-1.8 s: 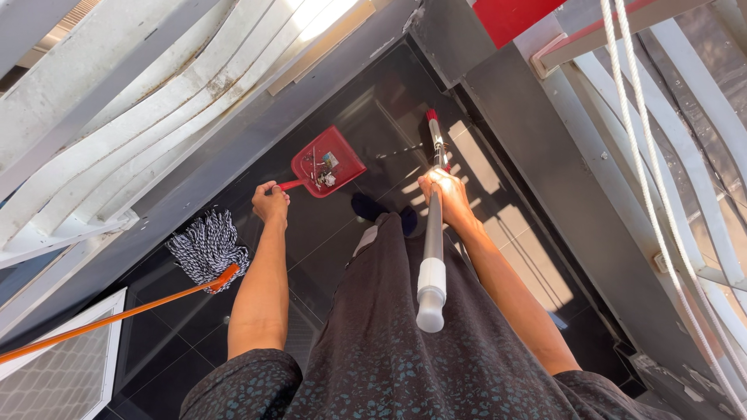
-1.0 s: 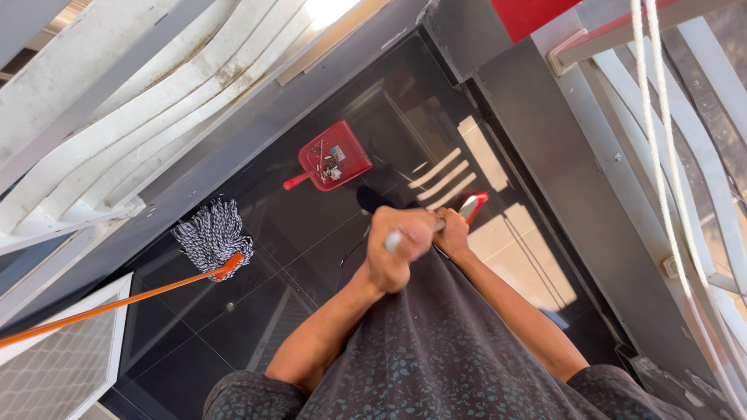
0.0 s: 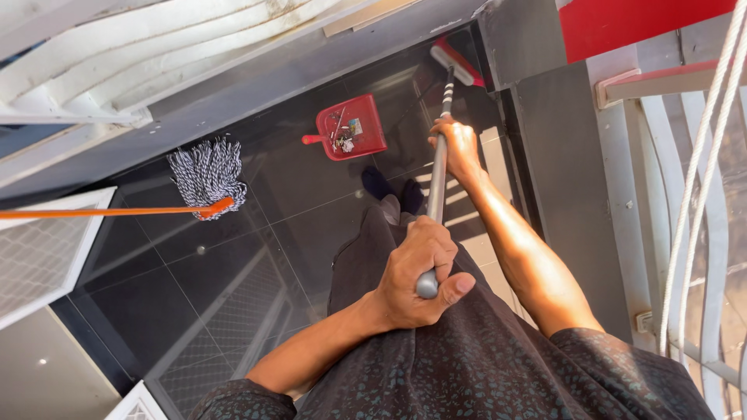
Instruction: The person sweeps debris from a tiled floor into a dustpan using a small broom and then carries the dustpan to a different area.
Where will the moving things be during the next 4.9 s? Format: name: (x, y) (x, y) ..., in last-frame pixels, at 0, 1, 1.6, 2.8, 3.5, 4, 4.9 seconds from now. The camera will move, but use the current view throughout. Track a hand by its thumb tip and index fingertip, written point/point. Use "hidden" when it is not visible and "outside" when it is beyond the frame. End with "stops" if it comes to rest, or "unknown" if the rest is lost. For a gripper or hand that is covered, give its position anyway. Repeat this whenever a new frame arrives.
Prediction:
red broom with grey handle: (440, 169) (401, 247) (282, 268) (424, 161) (416, 209) (395, 230) (367, 313)
red long-handled dustpan: (350, 128) (350, 128) (350, 128) (350, 128) (348, 130) (323, 165) (329, 208)
left hand: (468, 278)/(436, 280) (381, 335)/(364, 349) outside (314, 160)/(305, 138) (305, 151)/(304, 149) (285, 228)/(280, 223) (310, 283)/(302, 280)
right hand: (430, 137)/(434, 128) (405, 201)/(415, 206) (313, 218)/(325, 220) (388, 149)/(396, 163) (396, 192)/(397, 196) (374, 213)/(379, 222) (344, 295)/(351, 298)

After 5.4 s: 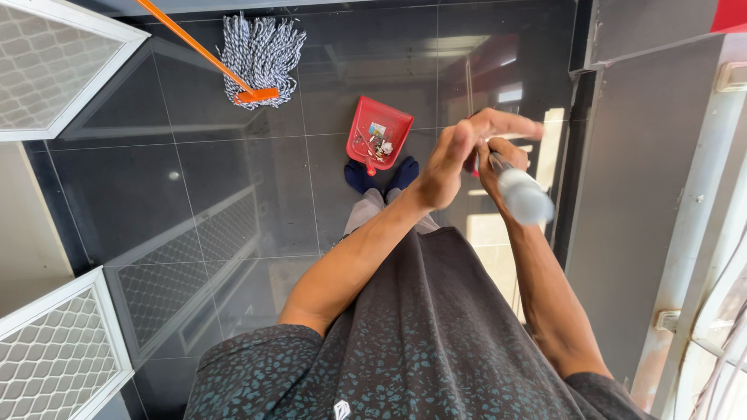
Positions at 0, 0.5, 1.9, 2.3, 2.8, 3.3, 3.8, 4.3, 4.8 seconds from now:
red broom with grey handle: (500, 166) (478, 158) (308, 235) (270, 211) (326, 116) (227, 78) (224, 81) (266, 101) (318, 116)
string mop with orange handle: (259, 77) (259, 77) (259, 77) (259, 77) (259, 77) (251, 65) (250, 72) (242, 26) (368, 27)
left hand: (457, 126)/(514, 126) (462, 267)/(493, 226) (294, 407)/(273, 384) (212, 334)/(200, 318) (161, 77)/(162, 64) (183, 42)/(194, 48) outside outside outside
right hand: (482, 143)/(486, 159) (459, 128)/(473, 137) (325, 188)/(332, 185) (301, 155)/(310, 160) (299, 91)/(310, 102) (199, 42)/(211, 59) (211, 39)/(217, 55) (262, 58)/(262, 75) (317, 75)/(310, 87)

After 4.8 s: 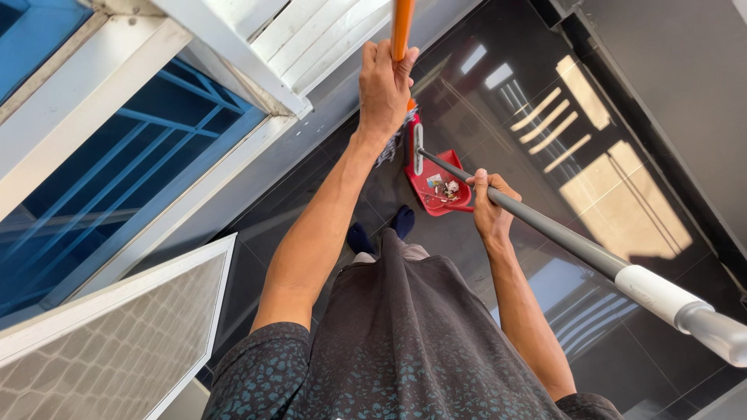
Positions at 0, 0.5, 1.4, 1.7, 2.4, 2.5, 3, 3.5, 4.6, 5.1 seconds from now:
red broom with grey handle: (496, 196) (512, 178) (482, 131) (473, 134) (488, 153) (491, 153) (486, 176) (506, 159) (492, 151) (451, 157)
string mop with orange handle: (406, 114) (452, 89) (419, 100) (415, 103) (413, 101) (417, 99) (509, 105) (437, 106) (424, 108) (421, 113)
left hand: (416, 50)/(407, 55) (471, 2)/(462, 11) outside outside/(402, 7) outside/(397, 3) outside outside outside (444, 11)/(404, 9) (411, 122)/(426, 124)
right hand: (480, 170)/(471, 181) (499, 149)/(489, 163) (465, 105)/(461, 117) (452, 109)/(453, 127) (467, 130)/(465, 152) (470, 130)/(468, 152) (471, 151)/(463, 168) (497, 132)/(485, 150) (477, 125)/(469, 145) (431, 138)/(436, 154)

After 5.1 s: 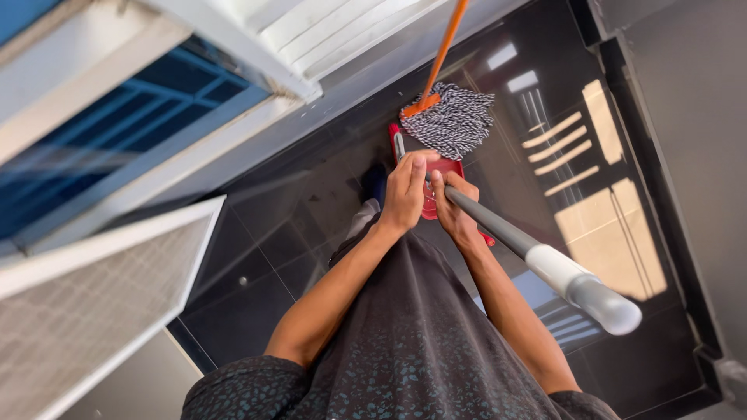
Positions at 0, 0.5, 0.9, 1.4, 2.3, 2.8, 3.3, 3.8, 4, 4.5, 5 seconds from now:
red broom with grey handle: (453, 195) (309, 273) (236, 252) (195, 334) (296, 321) (316, 329) (305, 352) (312, 357) (266, 398) outside outside
left hand: (418, 161)/(435, 160) outside/(267, 388) (115, 338)/(138, 347) outside (342, 276)/(327, 274) (338, 311)/(327, 304) (340, 318)/(330, 313) (335, 332)/(326, 327) (287, 368)/(279, 365) outside outside
right hand: (436, 172)/(438, 187) (317, 217)/(339, 224) (268, 201)/(288, 210) (241, 289)/(255, 287) outside/(303, 395) (382, 362)/(394, 368) outside (384, 401)/(396, 401) outside/(309, 412) outside outside

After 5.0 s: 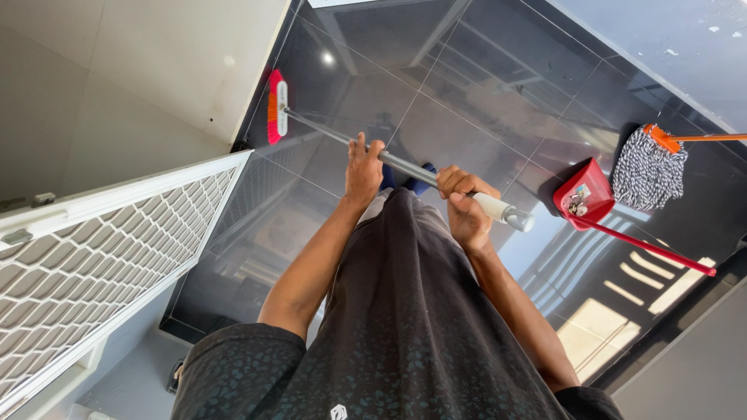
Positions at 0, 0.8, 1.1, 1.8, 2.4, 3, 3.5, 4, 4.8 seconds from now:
red broom with grey handle: (383, 156) (421, 130) (425, 122) (414, 105) (535, 148) (504, 175) (623, 224) (509, 156) outside
left hand: (381, 157)/(380, 146) (418, 130)/(418, 122) (418, 124)/(416, 113) (400, 112)/(400, 105) (517, 158)/(518, 149) (483, 186)/(489, 175) (587, 231)/(606, 226) (482, 161)/(494, 154) (692, 150)/(707, 148)
right hand: (460, 200)/(461, 206) (561, 176)/(533, 190) (536, 159)/(515, 181) (510, 137)/(501, 157) (673, 201)/(647, 227) (654, 245)/(633, 260) (696, 302)/(684, 317) (661, 238)/(617, 251) outside

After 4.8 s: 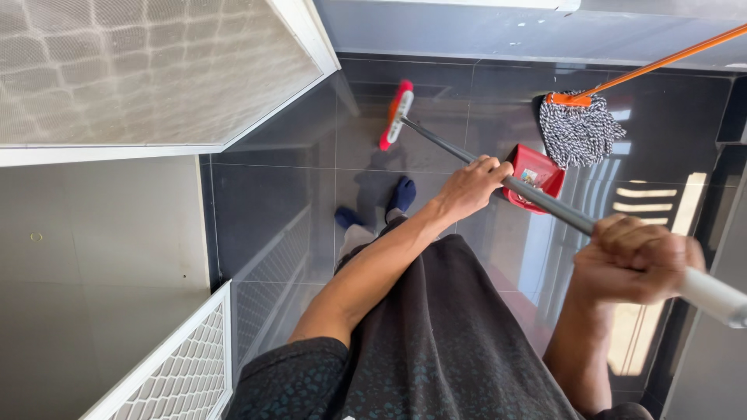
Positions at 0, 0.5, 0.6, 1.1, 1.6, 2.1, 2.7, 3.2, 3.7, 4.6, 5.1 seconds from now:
red broom with grey handle: (507, 181) (475, 120) (481, 108) (554, 137) (591, 115) (596, 96) (584, 76) (583, 75) (545, 68) (292, 97) (286, 103)
left hand: (495, 180)/(502, 175) (462, 130)/(469, 120) (468, 122)/(475, 112) (545, 157)/(551, 147) (567, 133)/(583, 120) (564, 122)/(571, 112) (554, 103)/(562, 89) (553, 104)/(561, 87) (528, 93)/(525, 78) (309, 105)/(302, 103) (310, 120)/(307, 109)
right hand: (671, 246)/(642, 262) (618, 131)/(605, 157) (623, 121)/(610, 148) (721, 191)/(697, 209) outside outside/(743, 144) (730, 76)/(672, 90) (702, 61)/(661, 98) (721, 52)/(681, 86) (364, 97)/(359, 111) (327, 99)/(319, 102)

